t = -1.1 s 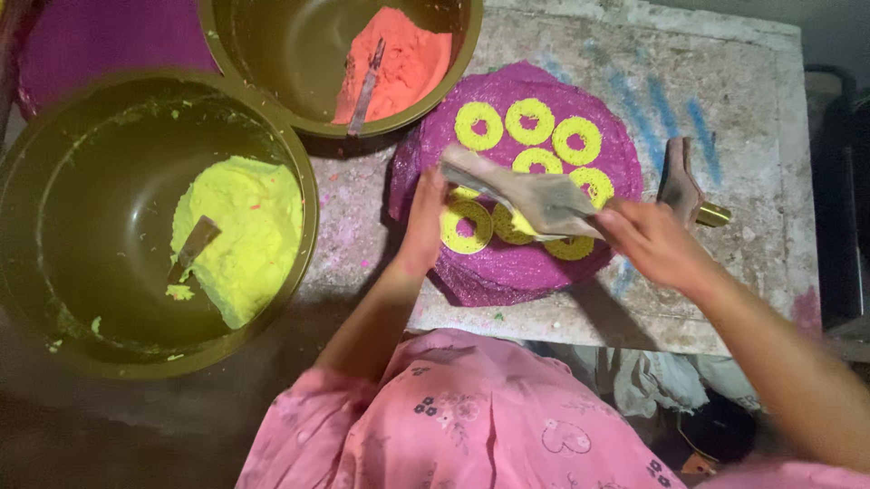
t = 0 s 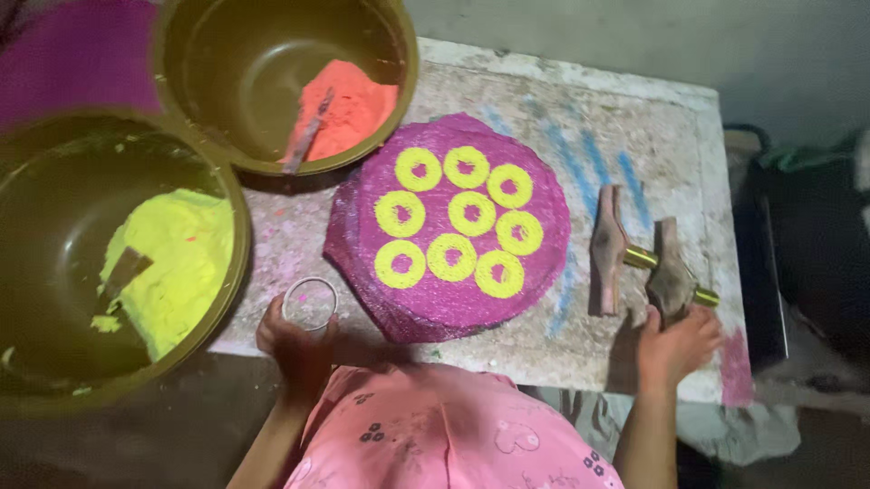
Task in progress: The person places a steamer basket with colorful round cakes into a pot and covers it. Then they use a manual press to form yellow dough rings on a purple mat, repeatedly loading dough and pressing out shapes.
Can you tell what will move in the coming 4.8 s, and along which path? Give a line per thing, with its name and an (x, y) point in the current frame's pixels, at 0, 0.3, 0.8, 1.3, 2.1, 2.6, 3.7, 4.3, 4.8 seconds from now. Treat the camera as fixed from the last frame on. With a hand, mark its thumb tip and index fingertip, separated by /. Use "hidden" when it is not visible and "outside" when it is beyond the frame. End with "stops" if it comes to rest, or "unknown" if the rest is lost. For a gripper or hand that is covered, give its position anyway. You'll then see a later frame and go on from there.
dark wooden dough press with brass tube: (672, 283) (522, 255) stops
pink-stained wooden dough press with white plunger: (609, 249) (605, 244) (298, 248) (79, 369) (169, 66) (154, 31) (161, 51) (154, 142) (106, 122)
thin metal ring: (310, 303) (310, 293) hidden hidden (294, 291) stops
narrow spatula with orange-pink dough: (309, 130) (309, 130) (309, 130) (309, 130) (309, 130) hidden (259, 71) (189, 162) (177, 181)
left hand: (338, 320)/(281, 298) (346, 308)/(292, 280) (303, 247)/(288, 203) (200, 319)/(220, 282) (224, 131)/(247, 144) (208, 74)/(216, 80) (224, 79)/(183, 41) (226, 174)/(231, 172) (163, 138)/(110, 93)
right hand: (646, 306)/(686, 307) (597, 267)/(617, 261) (435, 256)/(422, 246) (292, 289)/(289, 264) outside (367, 75)/(377, 76) (340, 90)/(330, 99) (294, 175)/(266, 157) (270, 212)/(240, 173)

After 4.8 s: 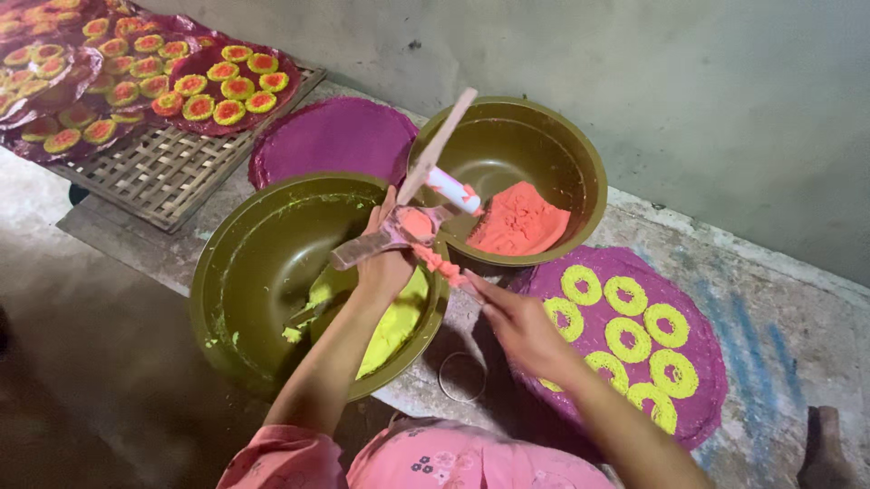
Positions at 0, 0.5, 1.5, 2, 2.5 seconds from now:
pink-stained wooden dough press with white plunger: (412, 215) (416, 226) (414, 272) (425, 273) (396, 206)
narrow spatula with orange-pink dough: (443, 268) (467, 260) (450, 286) (436, 264) (425, 248)
left hand: (424, 229)/(404, 191) (427, 234)/(396, 187) (440, 292)/(442, 252) (440, 278)/(441, 237) (405, 223)/(368, 174)
right hand: (491, 308)/(478, 271) (520, 294)/(507, 274) (507, 303)/(492, 289) (474, 301)/(467, 285) (454, 281)/(444, 257)

